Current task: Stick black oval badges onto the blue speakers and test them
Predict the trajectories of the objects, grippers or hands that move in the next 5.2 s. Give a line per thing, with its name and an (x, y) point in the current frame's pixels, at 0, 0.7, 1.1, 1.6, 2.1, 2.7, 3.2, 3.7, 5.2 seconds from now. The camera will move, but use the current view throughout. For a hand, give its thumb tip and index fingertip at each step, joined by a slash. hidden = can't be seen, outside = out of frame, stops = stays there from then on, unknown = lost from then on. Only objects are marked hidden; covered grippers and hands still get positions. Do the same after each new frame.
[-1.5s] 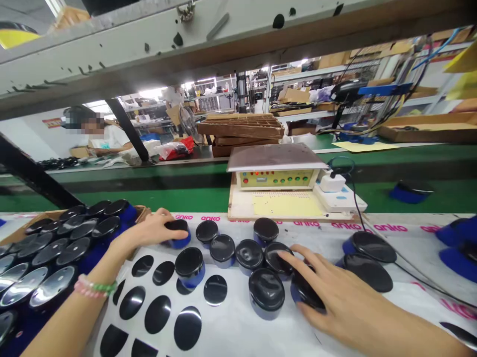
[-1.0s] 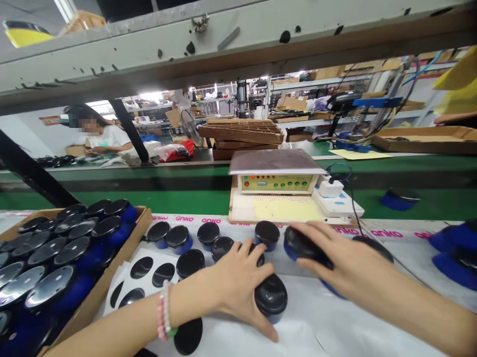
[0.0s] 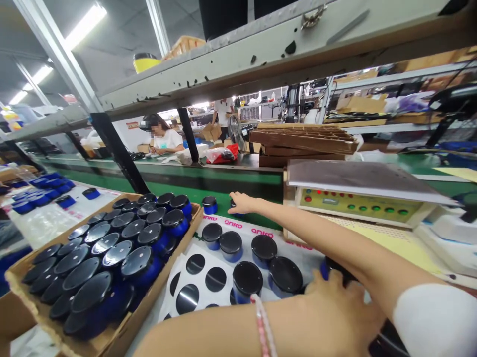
blue speaker: (237, 203) (223, 204) stops
blue speaker: (337, 271) (320, 241) (310, 224) (253, 209) (253, 209) (239, 205) (249, 210) (267, 220) (267, 220)
blue speaker: hidden (328, 299) (328, 299) (318, 258) (274, 214) stops
blue speaker: (389, 343) (389, 343) (389, 343) (389, 343) (320, 259) (279, 210) (294, 218) stops
blue speaker: outside outside outside outside outside outside outside outside (327, 277)
blue speaker: outside outside outside outside outside outside outside outside (463, 336)

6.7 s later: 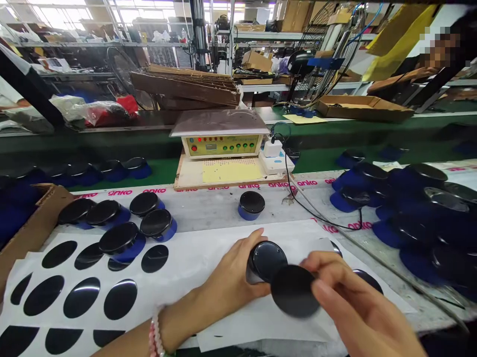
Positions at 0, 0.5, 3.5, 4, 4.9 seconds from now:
blue speaker: (266, 263) (266, 262) (115, 165) stops
blue speaker: (159, 225) (159, 225) (189, 260) (184, 252) (186, 262)
black oval badge: (295, 291) (269, 261) hidden hidden hidden
black oval badge: hidden hidden (222, 266) (216, 266) (204, 259)
left hand: (275, 288)/(263, 229) (276, 290)/(263, 231) (201, 263)/(180, 225) (196, 261)/(182, 230) (211, 281)/(194, 233)
right hand: (319, 275)/(315, 280) (283, 251)/(289, 265) unknown

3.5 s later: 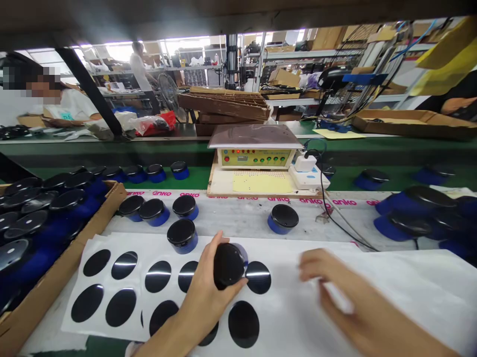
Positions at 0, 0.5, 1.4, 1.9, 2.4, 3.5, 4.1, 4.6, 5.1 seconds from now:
blue speaker: (230, 265) (224, 256) (227, 265) (228, 266) (227, 264) (232, 267) (192, 178) (178, 179) (178, 179)
blue speaker: (186, 208) (186, 208) (186, 208) (186, 208) (186, 208) (186, 208) (186, 208) (231, 249) (243, 269)
black oval badge: (258, 277) (250, 276) (243, 266) (237, 267) (236, 266) (239, 267) hidden hidden hidden
black oval badge: (244, 324) (244, 324) (244, 324) (244, 324) (244, 324) (244, 324) (239, 328) (238, 326) (274, 318)
left hand: (235, 270)/(218, 230) (229, 267)/(219, 235) (245, 291)/(230, 240) (243, 290)/(232, 241) (245, 287)/(232, 241) (237, 287)/(247, 250) (207, 175)/(201, 168) (239, 253)/(234, 231) (259, 293)/(242, 240)

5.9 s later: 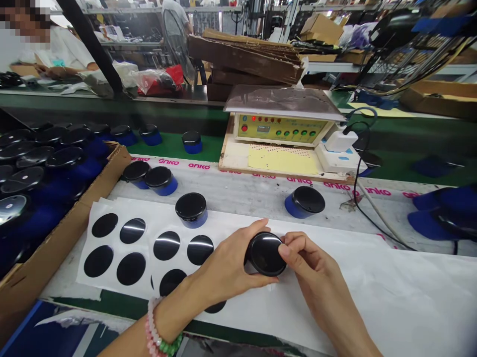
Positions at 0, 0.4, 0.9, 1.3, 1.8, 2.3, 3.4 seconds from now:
blue speaker: (265, 255) (265, 254) (266, 253) (272, 253) (202, 150) (184, 141) (184, 141)
blue speaker: (192, 209) (192, 209) (192, 209) (192, 209) (192, 209) (197, 228) (246, 264)
black oval badge: (232, 250) (232, 250) (232, 250) (232, 250) (232, 250) (231, 255) (253, 259)
left hand: (275, 282)/(267, 219) (275, 281)/(267, 221) (277, 279)/(269, 222) (270, 271)/(291, 251) (223, 138)/(218, 129) (202, 232)/(180, 206) (256, 282)/(234, 226)
right hand: (282, 245)/(288, 259) (283, 247)/(290, 262) (281, 245)/(290, 263) (323, 236)/(333, 254) (315, 263)/(317, 269) (241, 258)/(221, 265) (265, 247)/(271, 265)

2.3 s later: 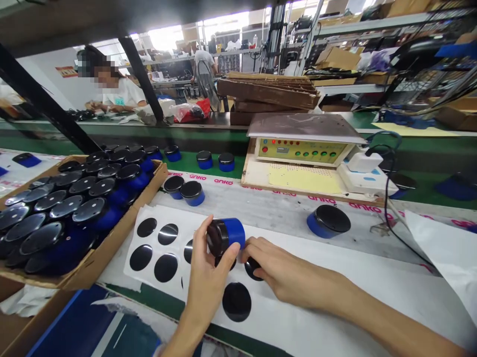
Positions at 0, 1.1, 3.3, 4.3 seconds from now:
blue speaker: (225, 236) (270, 273) (225, 165) (225, 165)
blue speaker: (193, 192) (193, 192) (193, 192) (223, 235)
black oval badge: (254, 268) (275, 273) hidden hidden
black oval badge: (236, 301) (236, 301) (236, 301) (253, 326)
left hand: (230, 239)/(212, 214) (279, 296)/(259, 236) (222, 171)/(218, 162) (238, 248)/(229, 210)
right hand: (265, 269)/(247, 272) (289, 259)/(295, 278) (284, 262)/(293, 271) (267, 325)/(269, 340)

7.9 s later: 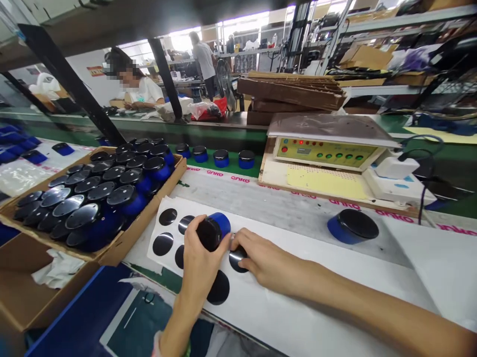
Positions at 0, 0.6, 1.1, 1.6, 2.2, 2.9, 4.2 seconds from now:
blue speaker: (213, 231) (233, 240) (283, 273) (283, 272) (283, 273) (282, 272) (251, 158)
black oval badge: (238, 259) (295, 281) (288, 270) (287, 268) (286, 268) (286, 269) hidden
left hand: (227, 233)/(204, 214) (245, 250)/(238, 217) (291, 292)/(272, 232) (292, 290)/(274, 235) (290, 285)/(273, 237) (290, 285)/(274, 237) (268, 151)/(268, 137)
right hand: (245, 259)/(233, 256) (306, 279)/(314, 286) (302, 257)/(309, 276) (297, 256)/(306, 275) (297, 257)/(307, 275) (300, 260)/(310, 276) unknown

